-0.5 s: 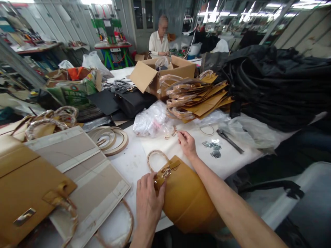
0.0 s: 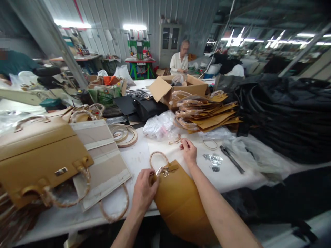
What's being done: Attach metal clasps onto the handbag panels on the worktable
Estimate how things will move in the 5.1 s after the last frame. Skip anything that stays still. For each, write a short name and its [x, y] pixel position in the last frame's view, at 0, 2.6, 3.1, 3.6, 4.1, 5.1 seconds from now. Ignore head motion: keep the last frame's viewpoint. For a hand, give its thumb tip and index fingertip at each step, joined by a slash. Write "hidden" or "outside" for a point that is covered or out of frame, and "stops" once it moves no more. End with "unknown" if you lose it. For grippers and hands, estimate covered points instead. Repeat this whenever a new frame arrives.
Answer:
tan handbag panel with beige lining: [180, 203] hidden hidden [175, 180] [174, 195] [176, 199]
small gold metal clasp: [180, 140] hidden hidden hidden [174, 156] [171, 158]

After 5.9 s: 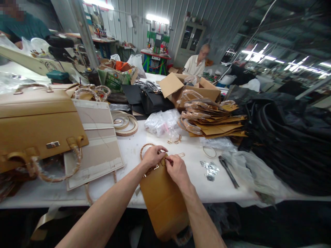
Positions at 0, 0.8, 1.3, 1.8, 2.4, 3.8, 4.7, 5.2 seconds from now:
tan handbag panel with beige lining: [164, 198] [173, 202] [199, 208] [259, 243] [182, 201] [172, 226] [176, 218] [175, 214]
left hand: [165, 153]/[166, 152] [171, 153]/[169, 148] [232, 180]/[221, 167] [201, 153]/[204, 142] [151, 194]/[147, 164] [159, 180]/[166, 169] [174, 176]/[171, 166] [174, 177]/[172, 165]
right hand: [167, 160]/[164, 161] [196, 167]/[183, 166] [200, 178]/[179, 179] unknown

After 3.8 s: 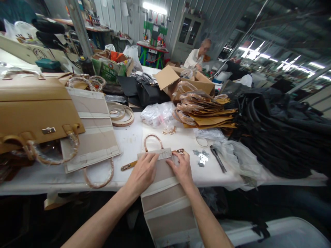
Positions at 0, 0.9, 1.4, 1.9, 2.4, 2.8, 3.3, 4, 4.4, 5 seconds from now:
tan handbag panel with beige lining: [165, 203] [169, 197] [169, 194] [170, 194] [167, 190] [167, 185] [168, 184] [167, 186] [166, 184] [168, 183]
left hand: [154, 165]/[161, 155] [169, 162]/[166, 154] [168, 163]/[166, 152] [155, 166]/[156, 155] [150, 163]/[146, 158] [150, 163]/[147, 159] [150, 162]/[147, 160] [152, 164]/[147, 157] stops
right hand: [168, 159]/[173, 152] [169, 157]/[167, 150] [169, 156]/[167, 151] [169, 156]/[168, 153] [168, 157]/[167, 151] [168, 156]/[168, 150] [173, 152]/[171, 147] [212, 159]/[209, 158] [202, 159]/[205, 155] [200, 166]/[196, 161]

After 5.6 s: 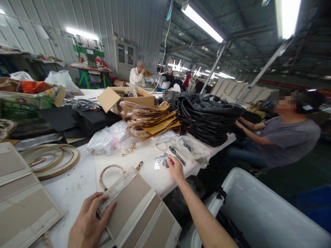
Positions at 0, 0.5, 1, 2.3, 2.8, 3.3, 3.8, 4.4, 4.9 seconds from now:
tan handbag panel with beige lining: [141, 215] [140, 208] [139, 202] hidden [121, 195] [126, 212] [119, 220] [122, 221] [118, 217]
small white plastic packet: hidden hidden hidden hidden [121, 142] [141, 147] [141, 168] [143, 167] [123, 138]
right hand: [168, 160]/[166, 157] [164, 160]/[163, 156] [172, 161]/[170, 159] [118, 139]/[120, 135] [119, 143]/[120, 139] [147, 151]/[148, 148] [148, 169]/[148, 163] [150, 170]/[150, 162] [123, 139]/[123, 134]

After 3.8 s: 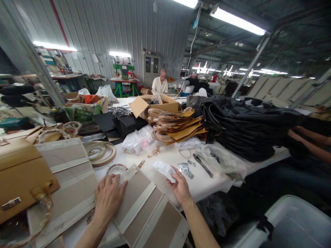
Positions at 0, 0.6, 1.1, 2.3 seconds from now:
small white plastic packet: [165, 170] [167, 169] [149, 141] hidden
left hand: [123, 181]/[120, 175] [150, 185]/[153, 183] [148, 191]/[151, 190] [147, 189]/[151, 188]
right hand: [172, 173]/[171, 167] [173, 173]/[173, 166] [150, 141]/[149, 136] [165, 166]/[162, 163]

